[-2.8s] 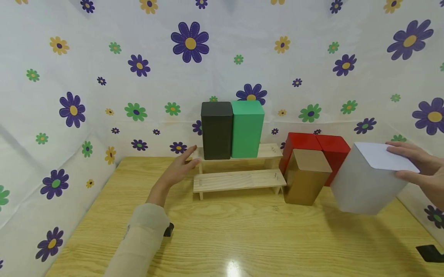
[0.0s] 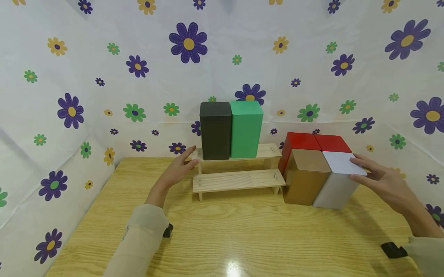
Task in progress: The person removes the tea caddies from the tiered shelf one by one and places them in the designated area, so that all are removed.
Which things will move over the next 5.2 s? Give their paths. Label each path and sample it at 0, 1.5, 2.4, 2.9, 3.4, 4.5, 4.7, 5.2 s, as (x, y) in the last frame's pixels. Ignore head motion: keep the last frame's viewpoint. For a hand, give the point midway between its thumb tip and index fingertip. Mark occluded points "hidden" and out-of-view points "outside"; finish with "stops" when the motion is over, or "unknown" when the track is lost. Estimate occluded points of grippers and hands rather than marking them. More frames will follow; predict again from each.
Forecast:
green tea caddy: (246, 130) (246, 130) (246, 130) (246, 130) (246, 130) (246, 131) (249, 132) (258, 140)
right hand: (348, 167) (343, 147) (302, 139) (279, 131) (264, 113) (255, 110) (258, 112) (266, 119)

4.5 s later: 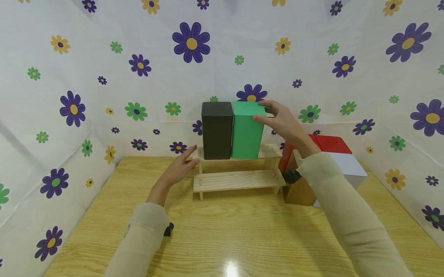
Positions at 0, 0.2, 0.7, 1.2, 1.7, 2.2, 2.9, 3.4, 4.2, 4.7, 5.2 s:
green tea caddy: (248, 131) (251, 132) (260, 140) (272, 156) (290, 169) (311, 178) (335, 187) (349, 196) (355, 210) (353, 213) (351, 207)
right hand: (257, 111) (259, 113) (268, 119) (284, 133) (304, 145) (326, 154) (351, 165) (364, 175) (369, 188) stops

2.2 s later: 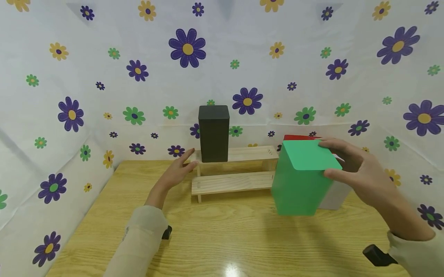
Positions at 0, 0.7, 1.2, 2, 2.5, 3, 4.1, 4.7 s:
green tea caddy: (304, 178) (327, 186) (341, 194) (347, 208) (345, 212) (343, 205) (337, 210) (337, 210)
right hand: (320, 155) (345, 165) (358, 175) (364, 188) (363, 194) (365, 191) (367, 180) (337, 150)

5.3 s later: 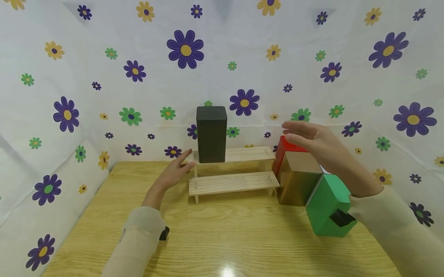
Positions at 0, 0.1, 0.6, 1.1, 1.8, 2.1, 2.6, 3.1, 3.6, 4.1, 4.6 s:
black tea caddy: (212, 135) (212, 135) (212, 135) (212, 135) (212, 135) (211, 135) (214, 137) (225, 140) (238, 151) (257, 166) (277, 177)
right hand: (283, 132) (278, 130) (254, 121) (237, 117) (226, 113) (221, 114) (224, 116) (236, 118) (251, 127) (269, 143) (291, 155)

